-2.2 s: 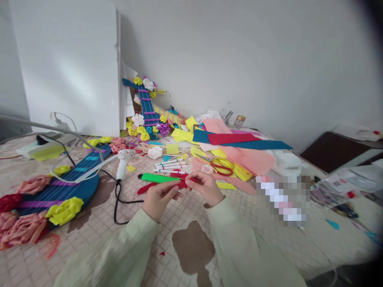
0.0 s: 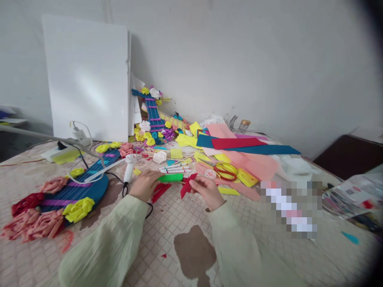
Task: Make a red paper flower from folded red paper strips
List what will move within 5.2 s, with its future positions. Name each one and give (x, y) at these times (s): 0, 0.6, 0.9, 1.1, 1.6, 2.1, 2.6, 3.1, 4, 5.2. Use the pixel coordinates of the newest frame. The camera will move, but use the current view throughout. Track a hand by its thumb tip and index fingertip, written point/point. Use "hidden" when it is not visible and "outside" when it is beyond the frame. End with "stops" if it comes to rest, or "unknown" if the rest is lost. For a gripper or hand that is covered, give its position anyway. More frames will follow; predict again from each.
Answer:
bundle of folded red paper strips: (187, 186) (186, 186) (186, 187) (183, 190) (179, 192) (180, 192) (180, 192) (180, 193) (181, 186) (181, 187)
thick green pen: (167, 178) (151, 173) stops
folded red paper strip: (160, 193) (160, 193) (163, 189) (167, 185) hidden hidden hidden hidden hidden hidden
left hand: (159, 180)/(165, 175) (163, 187)/(160, 189) (162, 190)/(162, 194) (166, 184)/(166, 187) (177, 191)/(178, 195) (179, 193)/(178, 191) (180, 191)/(180, 186) (181, 190)/(181, 186) (177, 191)/(181, 183) (179, 193)/(181, 185)
right hand: (190, 180)/(191, 185) (190, 181)/(190, 185) (189, 182)/(191, 186) (185, 188)/(187, 191) (181, 191)/(183, 193) (182, 189)/(184, 192) (183, 189)/(183, 192) (183, 189)/(183, 190) (185, 185)/(185, 183) (185, 187)/(186, 184)

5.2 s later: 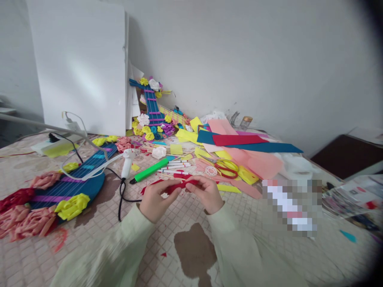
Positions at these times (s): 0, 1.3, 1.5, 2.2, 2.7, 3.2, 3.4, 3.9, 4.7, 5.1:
bundle of folded red paper strips: (182, 185) (161, 163) (163, 164) (173, 177) (177, 188) (181, 185) (181, 185) (182, 182) (179, 178) (182, 183)
folded red paper strip: (144, 191) (146, 191) (147, 191) (168, 196) hidden hidden hidden hidden hidden hidden
left hand: (180, 191)/(182, 183) (156, 168)/(156, 165) (157, 169)/(157, 166) (168, 180)/(169, 179) (179, 191)/(181, 189) (178, 189)/(181, 181) (179, 189)/(182, 181) (176, 183)/(176, 179) (176, 182)/(176, 176) (179, 187)/(180, 181)
right hand: (186, 185)/(187, 181) (155, 190)/(156, 190) (157, 189)/(156, 190) (179, 191)/(177, 193) (182, 190)/(179, 192) (185, 186)/(181, 179) (187, 184)/(182, 182) (187, 186)/(183, 178) (189, 184)/(187, 171) (188, 184)/(188, 178)

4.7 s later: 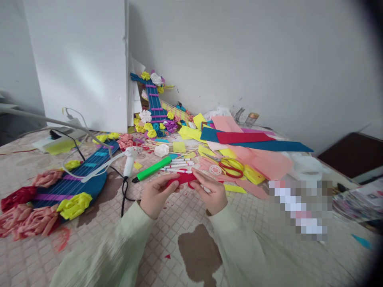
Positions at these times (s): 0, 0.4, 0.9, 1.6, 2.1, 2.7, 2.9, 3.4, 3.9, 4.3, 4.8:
bundle of folded red paper strips: (183, 179) (186, 183) (184, 186) (186, 189) (187, 189) (191, 183) (191, 183) (189, 187) (189, 186) (187, 189) (187, 191)
left hand: (180, 183)/(180, 176) (183, 188)/(184, 181) (185, 192)/(183, 177) (185, 194)/(186, 189) (185, 194)/(186, 190) (176, 182)/(186, 183) (178, 181)/(187, 190) (175, 182)/(184, 189) (180, 186)/(186, 181) (184, 191)/(185, 188) (188, 197)/(191, 188)
right hand: (193, 184)/(192, 171) (192, 184)/(192, 179) (192, 185)/(192, 181) (190, 191)/(190, 182) (189, 192)/(189, 180) (196, 185)/(197, 177) (196, 186)/(196, 180) (193, 190)/(191, 183) (193, 189)/(193, 181) (190, 191)/(190, 181) (190, 192)/(189, 183)

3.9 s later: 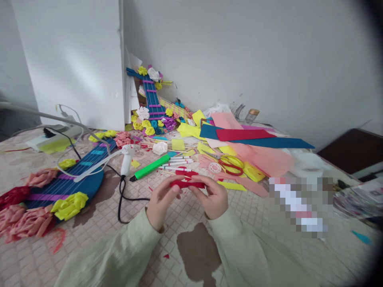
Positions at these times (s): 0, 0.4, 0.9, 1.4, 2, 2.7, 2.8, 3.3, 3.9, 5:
bundle of folded red paper strips: (187, 184) (186, 187) (185, 190) (185, 192) (185, 193) (186, 191) (186, 191) (186, 192) (186, 191) (194, 202)
white wire spool: (214, 167) (214, 167) (214, 167) (214, 167) (214, 167) (214, 167) (214, 167) (214, 167) (214, 167) (192, 185)
left hand: (178, 185)/(184, 179) (183, 190)/(184, 186) (187, 195)/(190, 186) (187, 197)/(190, 190) (188, 199)/(192, 190) (186, 196)/(187, 189) (184, 195)/(185, 190) (183, 196)/(184, 196) (181, 194)/(182, 196) (185, 207)/(190, 204)
right hand: (192, 187)/(191, 179) (189, 190)/(189, 179) (189, 190)/(188, 181) (188, 194)/(187, 185) (188, 199)/(187, 187) (188, 194)/(187, 182) (188, 193)/(187, 182) (189, 195)/(186, 182) (215, 170)/(211, 167) (205, 185)/(196, 180)

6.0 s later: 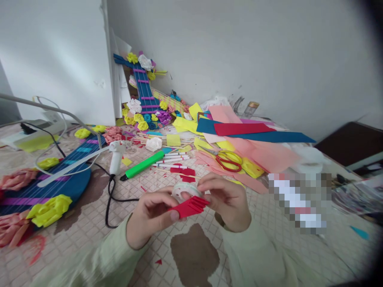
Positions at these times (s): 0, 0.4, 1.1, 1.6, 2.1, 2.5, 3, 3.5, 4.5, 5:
bundle of folded red paper strips: (190, 208) (195, 232) (192, 243) (183, 208) (183, 204) (183, 202) (180, 195) (172, 188) (175, 192) (176, 193)
white wire spool: (188, 193) (192, 206) (190, 221) (183, 189) (180, 186) (179, 185) (172, 180) (161, 171) (165, 176) (166, 177)
red and yellow scissors: (225, 159) (225, 159) (225, 159) (225, 159) (225, 159) (222, 157) (228, 145) (214, 170) (198, 183) (198, 182)
left hand: (182, 215)/(185, 216) (187, 233)/(190, 236) (178, 243)/(184, 238) (177, 209)/(183, 210) (174, 206)/(183, 204) (174, 205)/(182, 204) (169, 199)/(176, 196) (163, 193)/(169, 190) (167, 196)/(173, 193) (169, 196)/(174, 194)
right hand: (203, 199)/(200, 191) (204, 194)/(201, 195) (208, 194)/(204, 199) (226, 163)/(224, 158) (227, 166)/(227, 157) (223, 159)/(224, 153) (228, 152)/(231, 143) (203, 193)/(210, 162) (197, 220)/(199, 176) (198, 215)/(200, 180)

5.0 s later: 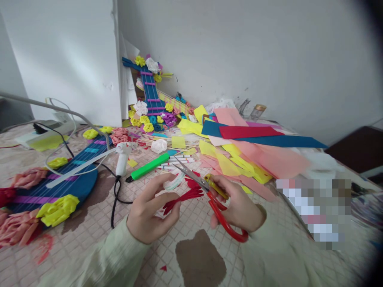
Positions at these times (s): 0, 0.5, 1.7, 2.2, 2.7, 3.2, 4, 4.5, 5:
bundle of folded red paper strips: (183, 198) (183, 197) (187, 201) (192, 207) (194, 211) (193, 214) (193, 215) (182, 185) (180, 188)
white wire spool: (174, 181) (174, 180) (179, 183) (185, 188) (190, 191) (190, 192) (212, 194) (203, 213) (179, 227)
red and yellow scissors: (208, 189) (209, 187) (221, 176) (225, 180) (232, 175) stops
left hand: (175, 201)/(181, 199) (176, 201)/(182, 199) (177, 205)/(184, 203) (182, 210)/(189, 209) (186, 214)/(194, 212) (185, 217)/(193, 216) (185, 214)/(191, 219) (174, 191)/(173, 192) (177, 193)/(175, 195)
right hand: (205, 221)/(207, 185) (205, 222)/(208, 185) (215, 190)/(217, 173) (218, 176)/(213, 171) (204, 188)/(203, 186) (214, 182)/(214, 185) (221, 182)/(220, 186) (208, 202)/(210, 206) (189, 211)/(192, 216)

